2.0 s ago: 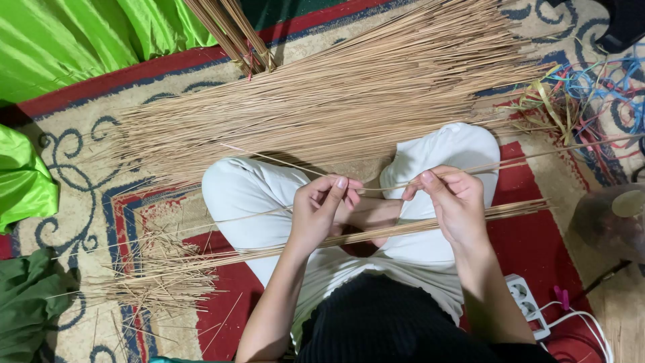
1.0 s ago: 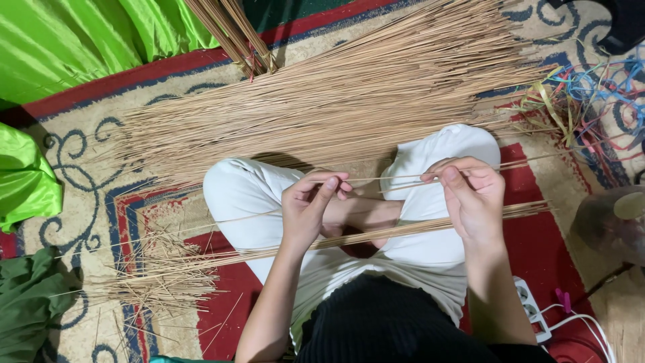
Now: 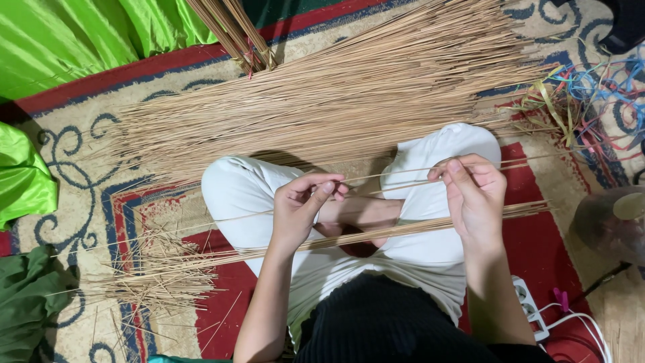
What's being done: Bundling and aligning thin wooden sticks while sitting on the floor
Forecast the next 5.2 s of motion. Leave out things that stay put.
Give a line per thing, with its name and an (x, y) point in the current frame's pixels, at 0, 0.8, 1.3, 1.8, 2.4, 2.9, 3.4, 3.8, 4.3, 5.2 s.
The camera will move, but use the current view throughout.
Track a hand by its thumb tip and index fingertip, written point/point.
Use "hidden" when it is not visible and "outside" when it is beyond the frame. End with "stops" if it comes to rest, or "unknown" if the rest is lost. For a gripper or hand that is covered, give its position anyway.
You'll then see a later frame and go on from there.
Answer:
thin wooden stick: (413, 170) (412, 171) (414, 181) (414, 179) (414, 180) (417, 172) (425, 182) stops
left hand: (335, 184)/(344, 177) (346, 187)/(344, 180) (340, 187)/(343, 183) (350, 192)/(344, 183) (350, 192)/(351, 184) (348, 183)/(347, 176) (361, 188)/(363, 179) (337, 191)/(342, 188) (348, 200)/(353, 197) (347, 198)/(353, 194)
right hand: (453, 163)/(450, 167) (451, 165)/(448, 168) (449, 175)/(445, 178) (448, 176)/(444, 177) (449, 175)/(446, 175) (472, 159)/(513, 182) (381, 185)/(379, 181) (386, 182)/(383, 181) (373, 186)/(375, 194) (375, 190)/(373, 193)

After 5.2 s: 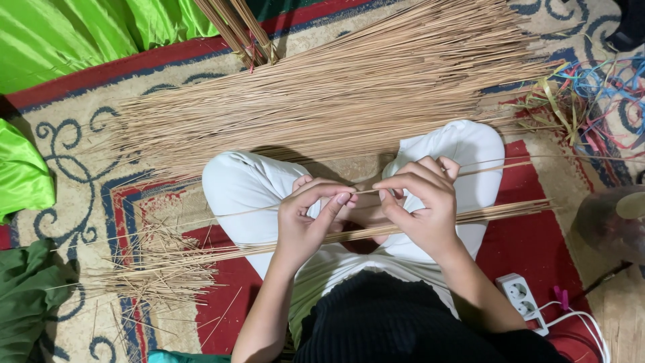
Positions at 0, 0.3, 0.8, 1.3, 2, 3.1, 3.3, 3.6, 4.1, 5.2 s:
left hand: (348, 195)/(354, 192) (350, 195)/(356, 193) (352, 197)/(358, 194) (343, 187)/(349, 185) (350, 192)/(350, 183) (308, 175)/(327, 171) (317, 181)/(336, 180) (322, 181)/(333, 170) (305, 174)/(317, 167) (317, 175)/(314, 179)
right hand: (376, 187)/(375, 190) (374, 188)/(376, 192) (370, 190)/(379, 196) (381, 184)/(381, 171) (391, 180)/(385, 180) (414, 169)/(411, 171) (416, 167)/(414, 171) (421, 165)/(417, 167) (422, 165)/(418, 170) (420, 172)/(414, 174)

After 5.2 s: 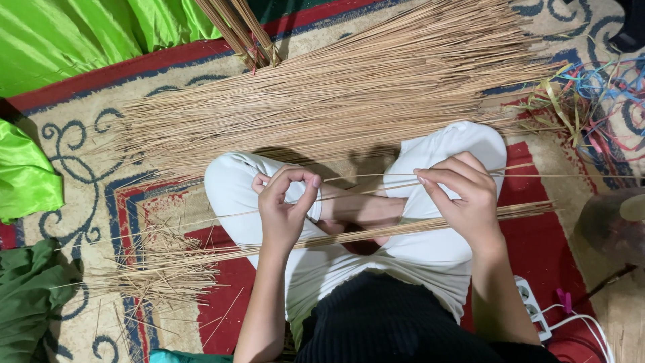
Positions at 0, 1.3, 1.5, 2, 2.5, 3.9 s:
thin wooden stick: (418, 174) (418, 181) (418, 182) (415, 184) (415, 185) (415, 191)
left hand: (318, 175)/(315, 179) (318, 189)/(320, 182) (318, 189)/(320, 185) (325, 204)/(325, 206) (326, 216)/(329, 193) (310, 187)/(319, 176)
right hand: (421, 171)/(415, 174) (419, 178)/(414, 181) (418, 180)/(413, 184) (413, 188)/(409, 193) (417, 186)/(411, 190) (414, 191)/(409, 197)

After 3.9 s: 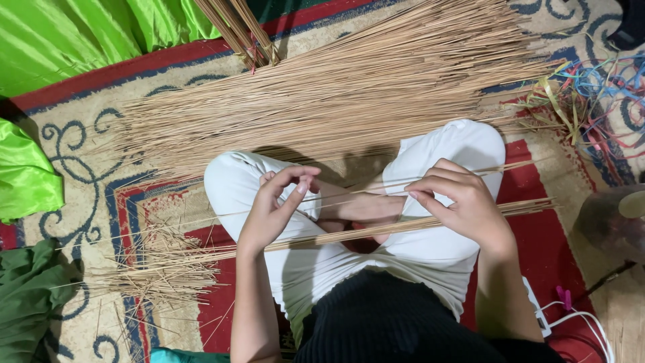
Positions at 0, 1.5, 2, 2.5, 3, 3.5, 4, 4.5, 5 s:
thin wooden stick: (415, 190) (413, 202) (412, 184) (413, 178) (412, 167) (402, 173) (401, 155) (401, 154) (401, 164)
left hand: (310, 185)/(319, 175) (337, 223)/(332, 221) (328, 189)/(335, 153) (332, 189)/(341, 186) (304, 171)/(307, 171) (350, 180)/(352, 177) (288, 173)/(291, 171) (291, 169)/(293, 167) (345, 181)/(344, 175)
right hand: (413, 190)/(409, 196) (401, 203)/(403, 213) (409, 187)/(401, 191) (415, 175)/(409, 175) (437, 160)/(429, 163) (416, 167)/(408, 168) (484, 139)/(494, 133) (491, 148)/(502, 142) (482, 156)/(516, 140)

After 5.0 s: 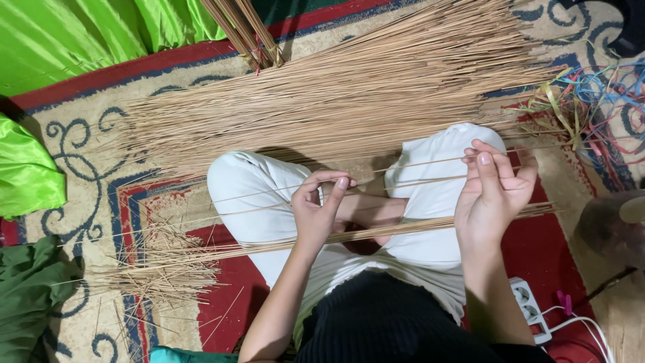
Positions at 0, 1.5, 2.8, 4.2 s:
thin wooden stick: (403, 166) (401, 167) (399, 170) (354, 173)
left hand: (347, 183)/(347, 176) (324, 169)/(335, 172) (315, 169)/(340, 167) (275, 168)/(303, 167)
right hand: (484, 159)/(517, 144) (456, 163)/(444, 161) (448, 166)/(434, 165) (485, 153)/(474, 155)

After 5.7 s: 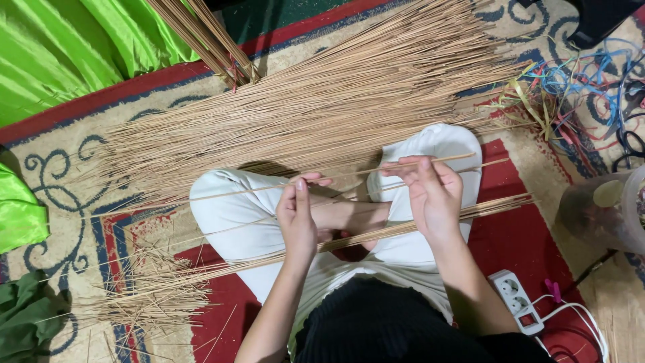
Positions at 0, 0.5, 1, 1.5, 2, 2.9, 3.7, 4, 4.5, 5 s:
thin wooden stick: (287, 185) (272, 190) (268, 187) (301, 170) (307, 167) (314, 191) (310, 210) (316, 228) stops
left hand: (301, 180)/(321, 178) (301, 183)/(319, 184) (303, 184)/(323, 193) (269, 168)/(283, 174) (269, 174)/(218, 181) (305, 199)/(305, 195) (309, 212)/(309, 203) (322, 169)/(321, 158) (311, 151)/(311, 132) (318, 148)/(309, 131)
right hand: (428, 160)/(407, 161) (436, 162)/(413, 165) (431, 164)/(415, 172) (493, 139)/(476, 139) (459, 147)/(482, 146) (419, 181)/(413, 174) (410, 185)/(406, 178) (385, 137)/(383, 135) (378, 127)/(375, 128) (377, 127)/(372, 129)

